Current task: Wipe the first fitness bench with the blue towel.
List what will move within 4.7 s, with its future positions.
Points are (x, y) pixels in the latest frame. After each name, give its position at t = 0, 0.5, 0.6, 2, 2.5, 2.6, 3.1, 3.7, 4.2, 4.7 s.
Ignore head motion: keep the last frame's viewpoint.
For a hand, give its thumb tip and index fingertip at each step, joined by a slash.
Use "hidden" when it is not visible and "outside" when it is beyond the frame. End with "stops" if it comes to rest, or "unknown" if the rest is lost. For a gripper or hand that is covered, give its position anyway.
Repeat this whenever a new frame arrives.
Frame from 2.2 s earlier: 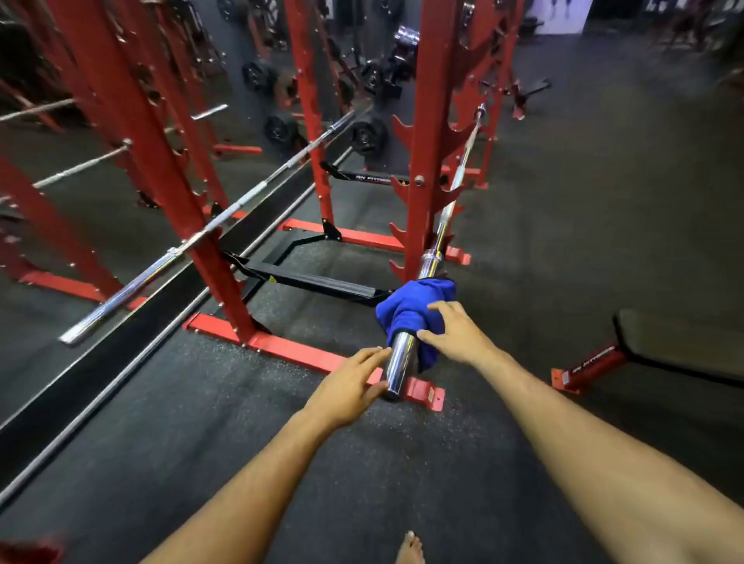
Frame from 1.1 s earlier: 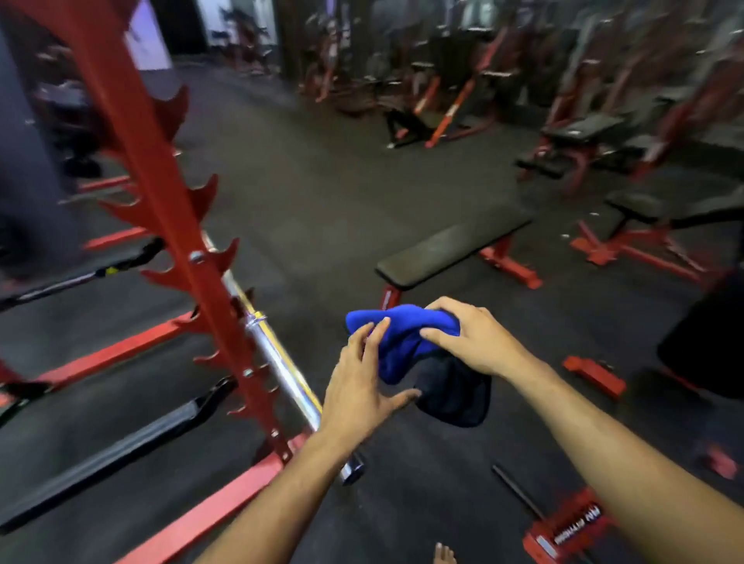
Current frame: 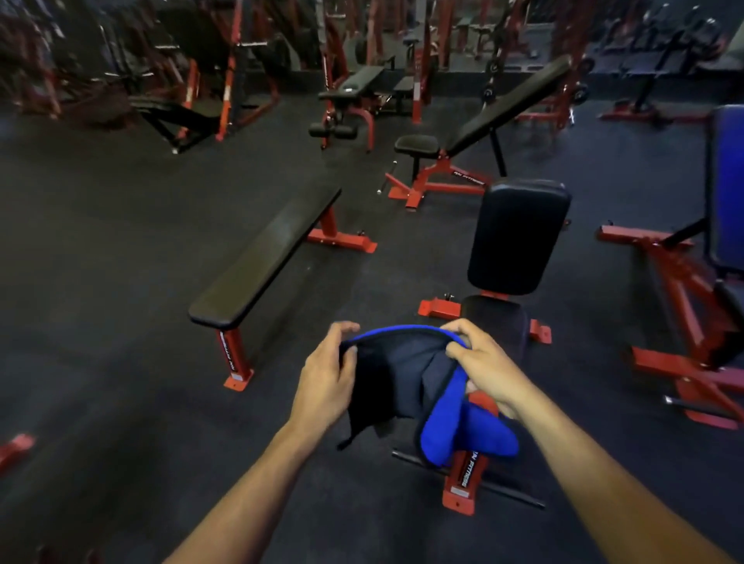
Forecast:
blue towel: (424, 390) (356, 293) (345, 271) (300, 180) (319, 131) (324, 133) (327, 134) (338, 143) (321, 183) (310, 182)
left hand: (351, 350)/(360, 336) (345, 303)/(344, 301) (331, 274)/(332, 279) (290, 169)/(295, 176) (304, 141)/(306, 135) (305, 135)/(308, 131) (311, 135)/(313, 130) (313, 166)/(303, 168) (303, 197)/(292, 199) (302, 197)/(292, 199)
right hand: (450, 354)/(436, 345) (373, 260)/(356, 244) (365, 242)/(349, 234) (308, 167)/(308, 173) (333, 130)/(329, 124) (338, 131)/(334, 121) (328, 126)/(330, 135) (334, 143)/(335, 142) (324, 185)/(319, 185) (309, 185)/(301, 180)

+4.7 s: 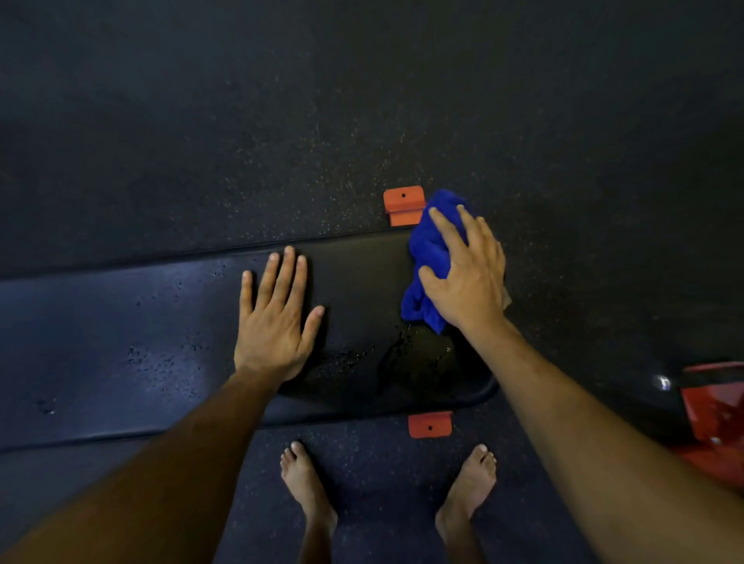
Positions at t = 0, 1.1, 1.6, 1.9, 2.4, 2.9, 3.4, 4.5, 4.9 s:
blue towel: (442, 262) (454, 297) (405, 343) (424, 264) (354, 259) (362, 290) (257, 300) (478, 359) (338, 338)
left hand: (315, 305)/(295, 260) (311, 304)/(293, 260) (293, 310)/(275, 261) (210, 325)/(190, 283) (155, 323)/(123, 286) (156, 321)/(120, 286) (156, 322)/(120, 285) (149, 325)/(117, 288) (151, 327)/(118, 290)
right hand: (420, 271)/(435, 215) (451, 306)/(445, 263) (404, 360)/(388, 316) (397, 270)/(408, 229) (311, 261)/(323, 222) (349, 320)/(334, 273) (264, 333)/(235, 289) (456, 365)/(482, 309) (300, 360)/(316, 311)

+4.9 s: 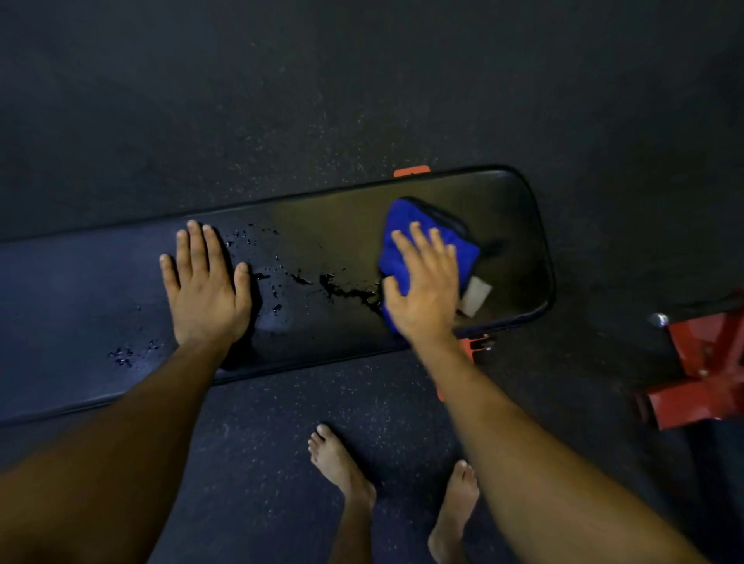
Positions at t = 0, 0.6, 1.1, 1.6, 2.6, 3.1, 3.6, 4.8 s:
blue towel: (423, 258) (372, 255) (363, 228) (210, 300) (334, 303) (190, 337) (133, 359) (161, 246)
left hand: (238, 264)/(198, 232) (192, 275)/(158, 241) (180, 275)/(155, 240) (101, 284)/(68, 258) (91, 308)/(72, 257) (83, 305)/(70, 259) (79, 305)/(75, 260) (8, 300)/(6, 250)
right hand: (390, 281)/(398, 238) (380, 266)/(379, 217) (324, 251)/(335, 211) (216, 333)/(182, 299) (296, 318)/(318, 281) (179, 361)/(183, 317) (98, 386)/(102, 344) (120, 254)/(144, 218)

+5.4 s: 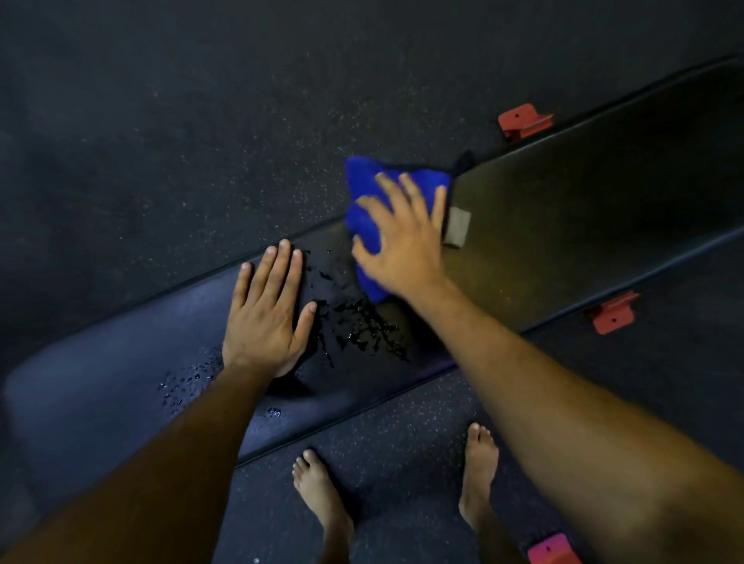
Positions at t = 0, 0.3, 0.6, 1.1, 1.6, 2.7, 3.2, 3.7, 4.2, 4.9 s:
blue towel: (393, 219) (438, 247) (339, 242) (507, 316) (468, 321) (420, 341) (402, 454) (292, 506) (334, 370) (244, 357)
left hand: (309, 300)/(288, 251) (310, 299)/(289, 250) (308, 300)/(286, 253) (312, 301)/(292, 252) (309, 299)/(297, 244) (303, 303)/(295, 247) (308, 305)/(300, 251) (279, 290)/(296, 245) (350, 227)/(393, 223) (347, 221)/(390, 223)
right hand: (360, 244)/(366, 205) (412, 264)/(418, 226) (328, 274)/(318, 233) (496, 333)/(526, 272) (417, 317)/(453, 282) (369, 342)/(411, 316) (411, 452)/(442, 445) (296, 513)/(345, 506) (339, 347)/(368, 375) (250, 328)/(297, 335)

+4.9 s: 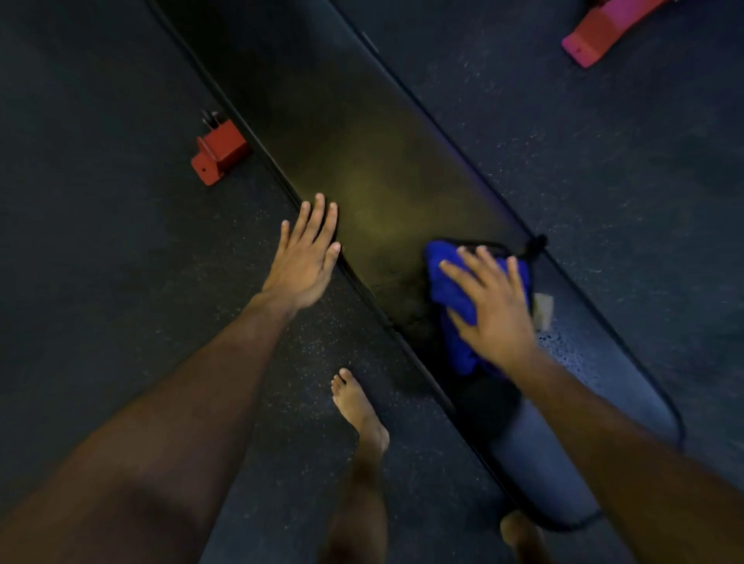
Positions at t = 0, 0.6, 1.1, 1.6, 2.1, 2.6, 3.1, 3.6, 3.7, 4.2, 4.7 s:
blue towel: (477, 300) (432, 326) (413, 332) outside outside (547, 486) (534, 302) (528, 278) (568, 334) (542, 289) (579, 320)
left hand: (336, 242)/(329, 206) (335, 243)/(328, 205) (344, 269)/(364, 207) outside/(593, 455) outside (460, 257)/(504, 216) (466, 226)/(497, 189) stops
right hand: (450, 305)/(446, 257) (434, 349)/(402, 302) (402, 310)/(390, 288) outside outside (654, 475)/(659, 488) (497, 267)/(554, 269) (506, 266)/(540, 250) (541, 305)/(577, 296) (513, 275)/(549, 260) (555, 291)/(579, 282)

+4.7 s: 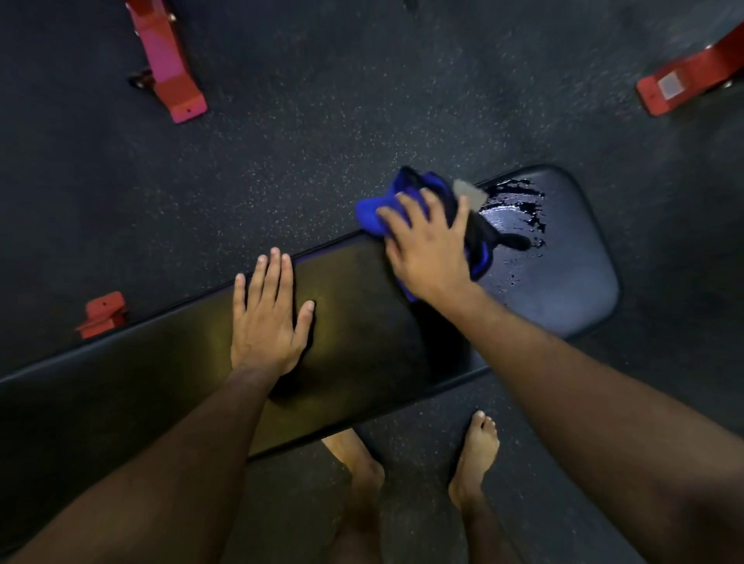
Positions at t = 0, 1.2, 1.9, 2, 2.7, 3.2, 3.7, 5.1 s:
blue towel: (428, 228) (586, 208) (545, 281) (481, 317) (606, 265) (707, 431) hidden hidden
left hand: (306, 301)/(280, 259) (400, 230)/(377, 200) (404, 230)/(379, 198) (403, 230)/(378, 198) (410, 232)/(382, 195) (625, 423)/(531, 321) unknown
right hand: (395, 242)/(393, 215) (575, 207)/(585, 174) (524, 322)/(522, 270) (458, 361)/(442, 310) (611, 269)/(617, 236) (743, 399)/(734, 351) unknown

